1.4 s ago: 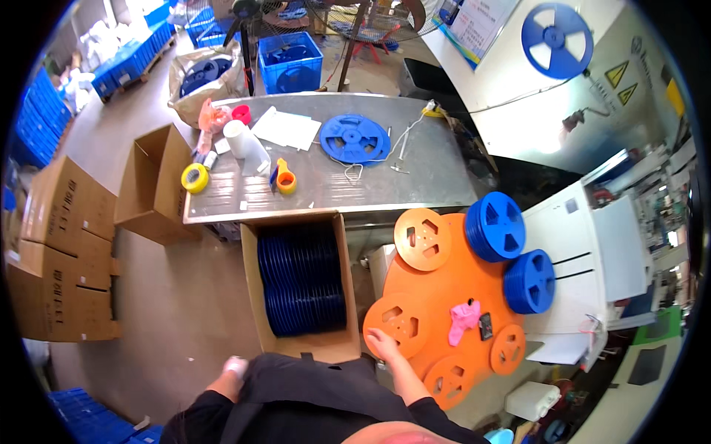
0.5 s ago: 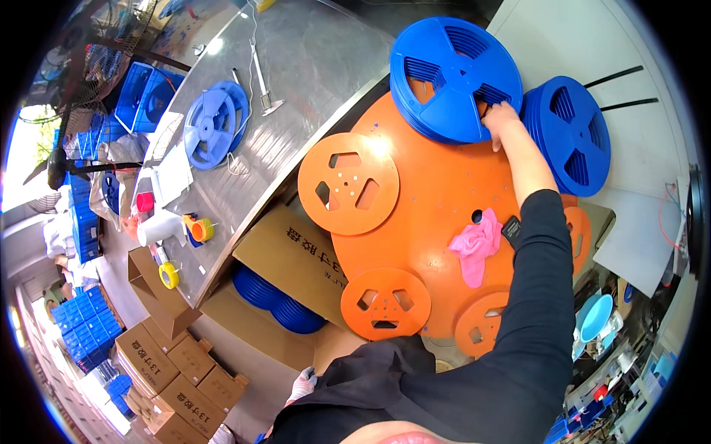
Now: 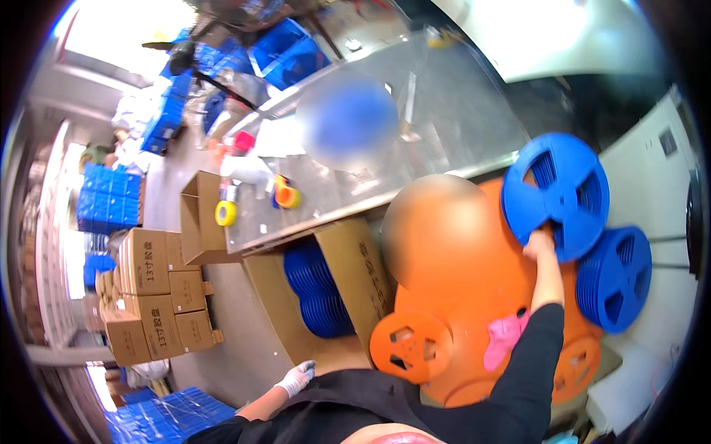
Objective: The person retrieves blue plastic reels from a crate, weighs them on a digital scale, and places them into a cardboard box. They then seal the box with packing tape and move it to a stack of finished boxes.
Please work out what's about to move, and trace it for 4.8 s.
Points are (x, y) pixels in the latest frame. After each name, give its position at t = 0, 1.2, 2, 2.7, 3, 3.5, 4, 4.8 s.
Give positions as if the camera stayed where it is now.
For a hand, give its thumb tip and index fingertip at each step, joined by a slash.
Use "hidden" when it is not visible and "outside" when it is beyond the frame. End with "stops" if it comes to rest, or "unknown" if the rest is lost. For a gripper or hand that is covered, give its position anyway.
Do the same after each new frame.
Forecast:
stack of blue plastic reels: (555, 198) (229, 357) (233, 380) (246, 376) (250, 378) (266, 385) (274, 393) (257, 406)
left hand: (314, 371)/(314, 362) (285, 352)/(285, 344) (288, 334)/(290, 326) (256, 347)/(263, 348) (246, 349)/(249, 343) (255, 353)/(256, 345) (276, 367)/(278, 358) (197, 368)/(218, 357)
right hand: (530, 247)/(534, 227) (248, 408)/(243, 401) outside/(259, 437) outside outside outside outside outside/(262, 428)

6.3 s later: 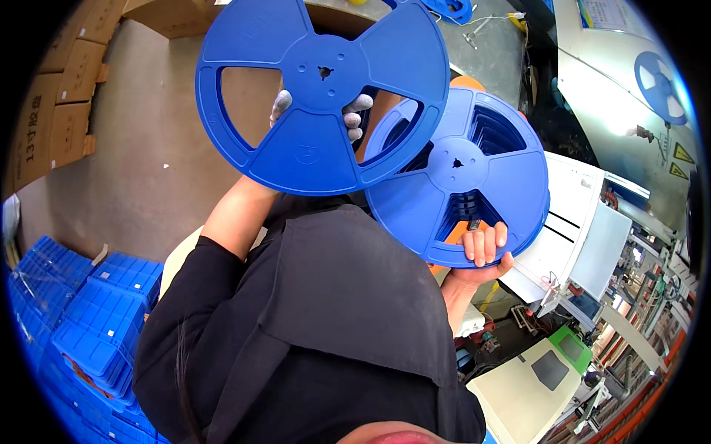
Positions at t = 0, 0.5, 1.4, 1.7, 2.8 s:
stack of blue plastic reels: (458, 175) (460, 175) (468, 162) (464, 157) (414, 183)
blue plastic reel: (322, 80) (300, 86) (364, 106) (397, 114) (303, 97)
blue plastic reel: hidden hidden hidden (441, 134) (309, 100)
left hand: (283, 92)/(361, 94) (262, 94)/(329, 89) (360, 130)/(364, 95) (402, 150)/(406, 123) (290, 111)/(320, 116)
right hand: (512, 255)/(503, 244) (507, 258)/(500, 249) (496, 254)/(487, 242) (427, 190)/(419, 157) (370, 210)/(386, 204)

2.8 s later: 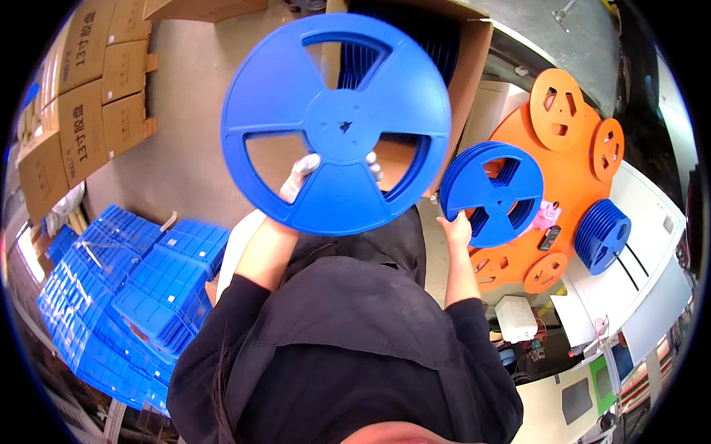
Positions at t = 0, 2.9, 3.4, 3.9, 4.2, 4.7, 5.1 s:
blue plastic reel: (337, 124) hidden hidden (319, 74) (318, 74) (330, 79) (302, 95)
blue plastic reel: (344, 128) hidden hidden (361, 67) (363, 77) (363, 77) hidden
right hand: (439, 219)/(458, 212) (373, 79)/(377, 71) (378, 82)/(382, 74) (378, 83)/(381, 75) (378, 82)/(382, 76) (357, 73)/(365, 73) (394, 123)/(398, 118)

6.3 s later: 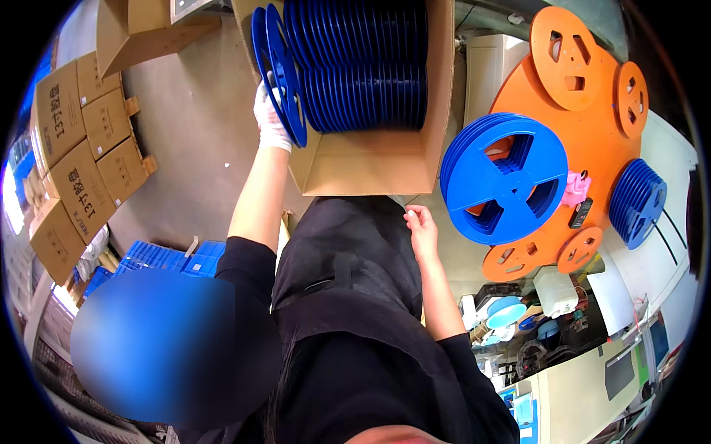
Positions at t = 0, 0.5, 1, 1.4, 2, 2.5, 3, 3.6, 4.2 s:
blue plastic reel: (279, 77) (284, 61) (309, 101) (309, 101) (309, 101) hidden hidden hidden hidden
blue plastic reel: hidden hidden (513, 187) (508, 182) (570, 170) (398, 118) (319, 80) (245, 109) (377, 125)
left hand: (277, 83)/(276, 71) (286, 62)/(290, 53) (284, 145)/(281, 132) (328, 187)/(329, 170) (292, 168)/(298, 151) (194, 112)/(201, 93) (229, 162)/(289, 72) (155, 145)/(264, 152) (290, 72)/(314, 77)
right hand: (408, 211)/(407, 208) (409, 211)/(408, 207) (448, 234)/(465, 219) (450, 224)/(464, 211) (553, 310)/(554, 291) (454, 275)/(444, 257) (229, 393)/(228, 264) (252, 307)/(303, 255) (396, 194)/(387, 188)

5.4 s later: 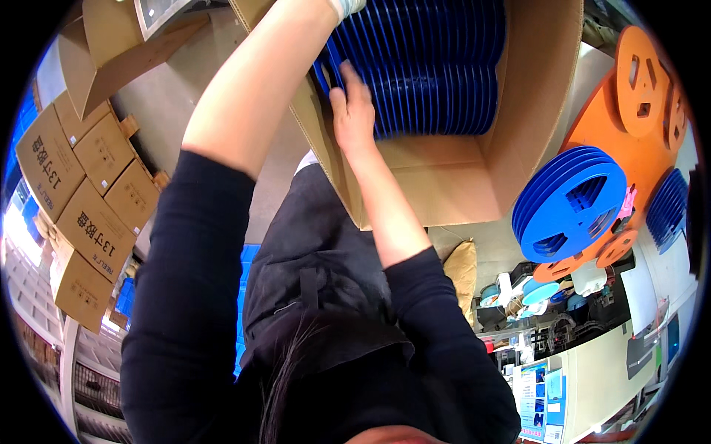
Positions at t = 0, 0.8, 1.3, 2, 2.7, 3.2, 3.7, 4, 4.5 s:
open cardboard box of reels: (417, 89) (380, 110) (377, 140) (365, 145) stops
blue plastic reel: hidden (435, 153) (435, 153) (435, 153) (435, 153) (435, 149) (413, 165) (455, 195) (429, 199)
left hand: outside (308, 156)/(302, 142) (307, 209)/(303, 195) (290, 204)/(292, 191) (297, 210)/(293, 191) (298, 210)/(293, 191) (300, 207)/(295, 189) (293, 204)/(290, 186) (329, 146)/(317, 135)
right hand: (334, 101)/(348, 79) (498, 115)/(509, 100) (445, 208)/(456, 203) (450, 208)/(470, 200) (401, 146)/(407, 142) (400, 146)/(404, 150) (420, 207)/(426, 208) (460, 268)/(468, 260) (439, 272)/(446, 263)

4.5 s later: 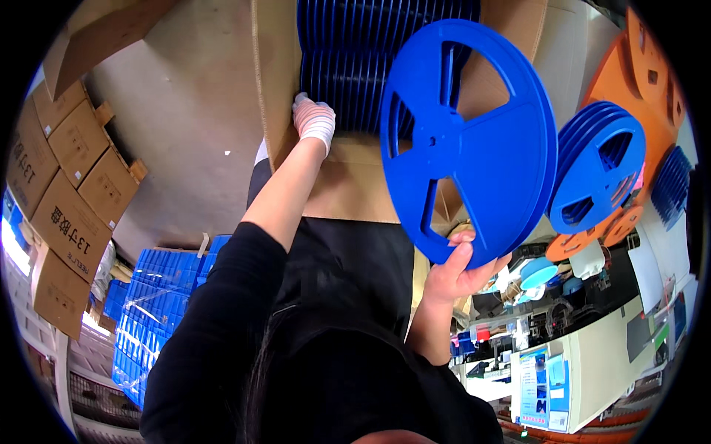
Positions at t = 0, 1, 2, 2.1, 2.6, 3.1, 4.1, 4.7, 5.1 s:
blue plastic reel: (461, 142) (454, 74) (419, 76) (393, 62) (305, 27) (265, 18) hidden hidden hidden
blue plastic reel: (308, 83) (320, 85) (323, 76) (325, 86) (324, 99) (340, 147) (455, 184) (508, 144) (476, 117)
left hand: (320, 104)/(306, 94) (334, 124)/(327, 114) (326, 111)/(327, 91) (329, 122)/(328, 103) (342, 146)/(344, 119) (400, 193)/(387, 183) (426, 269)/(451, 253) (388, 92)/(401, 71) (393, 142)/(398, 129)
right hand: (469, 242)/(476, 230) (506, 210)/(514, 191) (472, 178)/(497, 157) (453, 152)/(478, 133) (372, 62)/(377, 69) outside (524, 235)/(505, 216) (533, 247)/(519, 207) (505, 214)/(489, 182)

